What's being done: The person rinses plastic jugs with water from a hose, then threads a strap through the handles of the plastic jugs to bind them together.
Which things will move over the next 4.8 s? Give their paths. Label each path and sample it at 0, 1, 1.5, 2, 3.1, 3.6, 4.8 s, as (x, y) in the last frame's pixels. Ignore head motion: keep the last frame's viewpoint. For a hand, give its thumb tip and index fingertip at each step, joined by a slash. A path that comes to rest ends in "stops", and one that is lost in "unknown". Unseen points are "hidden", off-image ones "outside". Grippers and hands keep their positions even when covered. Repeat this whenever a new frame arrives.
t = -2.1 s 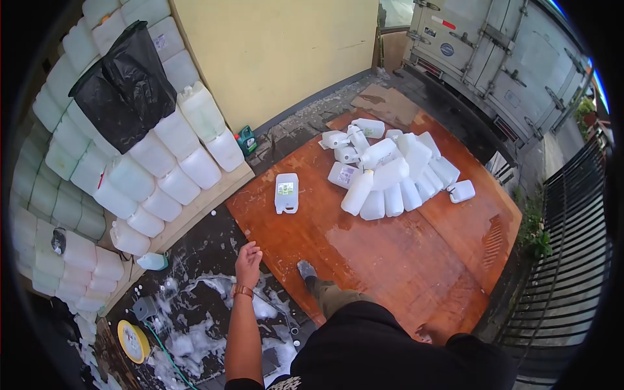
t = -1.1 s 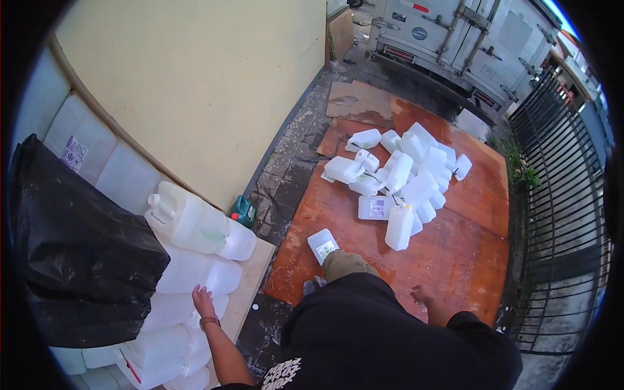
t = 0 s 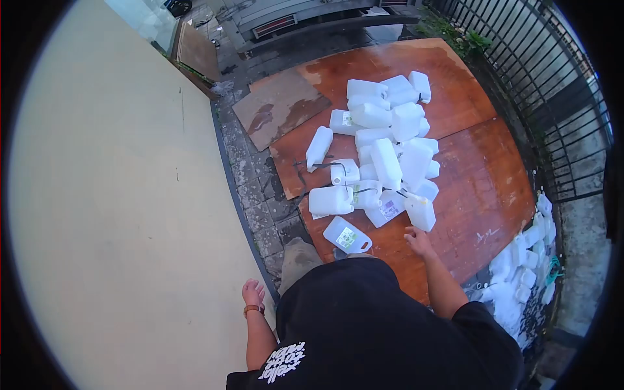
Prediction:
bunch of white plastic jugs on a strap: (382, 151) (382, 151) (382, 151) (389, 148) (394, 150) (392, 145) (391, 169)
white plastic jug with green label: (347, 236) (347, 236) (345, 234) (352, 225) (379, 238) (382, 238) (392, 282)
black strap: (317, 171) (315, 179) (307, 177) (312, 203) (338, 248) (350, 247) (372, 305)
left hand: (253, 281)/(251, 278) (308, 163)/(306, 161) (311, 172)/(310, 176) (328, 193)/(321, 199) (368, 232)/(366, 241) (368, 240)/(360, 243) (379, 271)/(399, 263)
right hand: (405, 237)/(406, 231) (361, 236)/(365, 236) (362, 243)/(367, 241) (344, 228)/(353, 230) (354, 248)/(361, 244) (363, 244)/(366, 244) (393, 314)/(384, 316)

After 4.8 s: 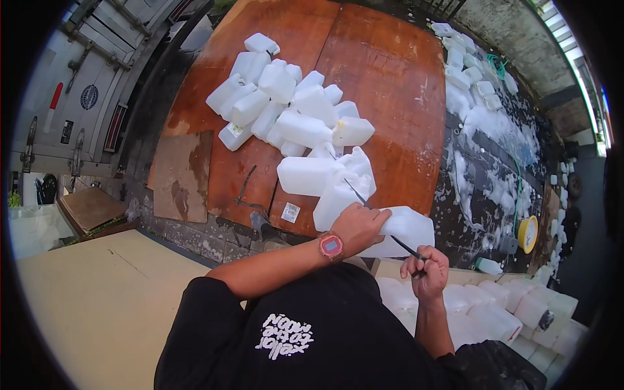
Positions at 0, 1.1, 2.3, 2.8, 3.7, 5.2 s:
bunch of white plastic jugs on a strap: (302, 136) (289, 129) (312, 151) (294, 137) (252, 51) (328, 101)
white plastic jug with green label: (398, 232) (384, 199) (363, 178) (270, 149) (276, 47) (254, 155)
black strap: (402, 246) (373, 175) (327, 77) (327, 64) (224, 68) (297, 157)
left hand: (379, 235)/(387, 214) (391, 171)/(391, 186) (120, 224)/(120, 220) (123, 147)/(124, 145) (204, 28)/(207, 28) (329, 93)/(331, 91)
right hand: (425, 259)/(420, 269) (369, 202)/(374, 192) (352, 115)/(349, 118) (372, 58)/(375, 62) outside (260, 137)/(257, 141)

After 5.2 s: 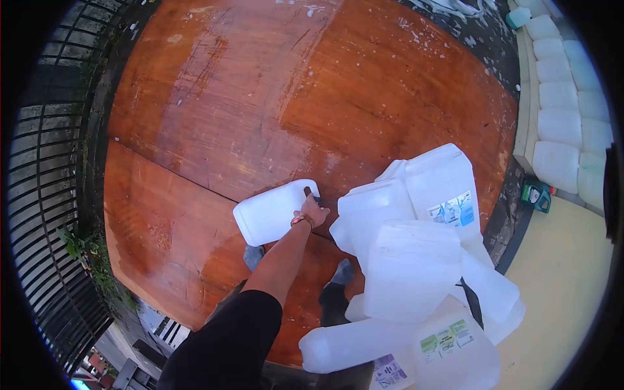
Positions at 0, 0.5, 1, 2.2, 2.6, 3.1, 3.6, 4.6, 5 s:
bunch of white plastic jugs on a strap: (414, 263) (420, 275) outside hidden hidden hidden hidden hidden hidden
black strap: (472, 300) (455, 289) outside hidden hidden hidden hidden hidden hidden
left hand: (329, 211)/(314, 198) (299, 220)/(285, 214) outside/(177, 384) unknown
right hand: (462, 369)/(460, 367) (452, 382)/(454, 379) unknown

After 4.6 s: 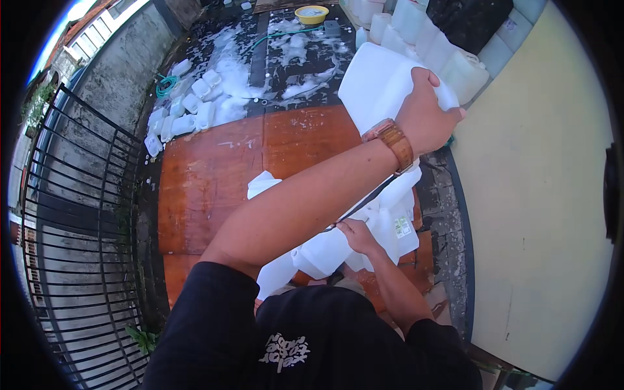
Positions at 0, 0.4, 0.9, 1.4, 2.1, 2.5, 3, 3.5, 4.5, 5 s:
bunch of white plastic jugs on a strap: (341, 229) (335, 217) (329, 207) (323, 205) (323, 209) (325, 205) (322, 202) (325, 199) (324, 187) (325, 194)
black strap: (356, 209) (364, 233) (340, 239) (333, 235) (341, 242) (343, 237) (326, 220) (340, 219) (339, 199) (344, 219)
left hand: (458, 115)/(432, 86) (417, 166)/(415, 144) (326, 242)/(330, 245) (316, 247)/(318, 247) (337, 247)/(339, 243) (335, 234)/(336, 234) (277, 212)/(275, 209) (261, 222)/(260, 222) (298, 211)/(295, 217) (316, 226)/(311, 225)
right hand: (338, 224)/(336, 225) (336, 241)/(335, 247) (344, 236)/(341, 240) (345, 231)/(343, 236) (339, 241)/(341, 247) (348, 237)/(343, 242) (387, 201)/(382, 219) (431, 196)/(433, 211) (411, 192)/(409, 194) (406, 226)/(407, 227)

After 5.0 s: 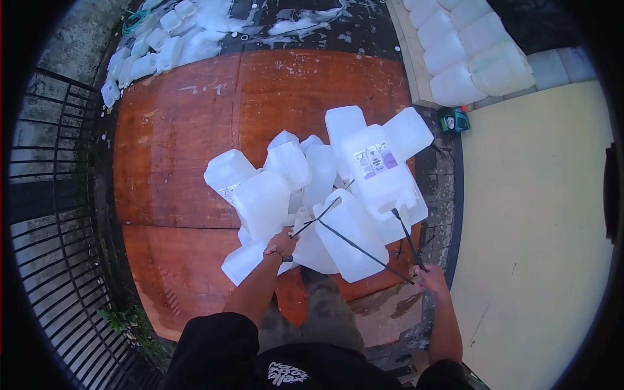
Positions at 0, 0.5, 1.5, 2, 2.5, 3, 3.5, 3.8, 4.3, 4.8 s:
bunch of white plastic jugs on a strap: (317, 195) (329, 196) (333, 188) (329, 197) (315, 212) (283, 218) (265, 244) (257, 249) (264, 239) (257, 232)
black strap: (341, 237) (353, 259) (347, 258) (345, 269) (339, 267) (325, 280) (317, 292) (315, 297) (313, 287) (279, 274)
left hand: (299, 237)/(292, 230) (300, 237)/(300, 229) (325, 218)/(321, 223) (332, 241)/(326, 247) (320, 258)/(313, 265) (279, 275)/(279, 274) (263, 288)/(262, 286) (280, 284)/(283, 287) (283, 268)/(286, 267) (277, 278)/(284, 282)
right hand: (422, 266)/(422, 263) (452, 322)/(450, 321) (398, 312)/(396, 311) (408, 321)/(409, 322) (363, 284)/(364, 277) (396, 318)/(395, 320) (436, 312)/(432, 313) (425, 320)/(425, 312) (373, 325)/(370, 321) (277, 259)/(276, 244)

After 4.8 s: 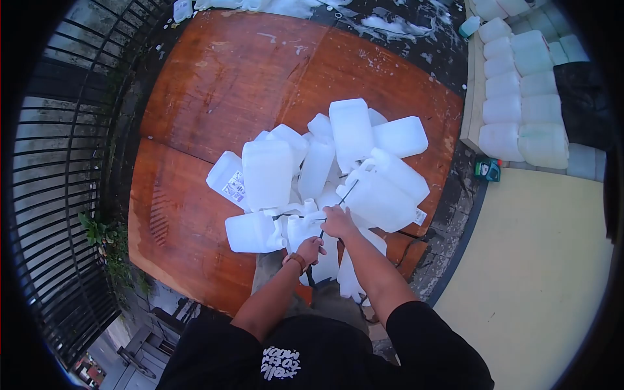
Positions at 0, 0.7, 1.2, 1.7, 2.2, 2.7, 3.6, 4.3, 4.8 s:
bunch of white plastic jugs on a strap: (317, 187) (316, 190) (335, 208) (392, 245) (452, 267) (402, 223) (365, 187) (353, 184) (359, 179)
black strap: (322, 234) (334, 237) (335, 258) (342, 294) (555, 356) (504, 320) (400, 296) (293, 151) (267, 126)
left hand: (320, 238)/(324, 244) (318, 242)/(316, 236) (280, 262)/(268, 258) (257, 273)/(249, 266) (237, 194)/(224, 191) (269, 250)/(265, 239) (268, 220)/(270, 222) (299, 171)/(299, 174) (250, 138)/(249, 132)
right hand: (326, 219)/(329, 206) (361, 238)/(362, 239) (409, 250)/(413, 249) (552, 249)/(540, 263) unknown

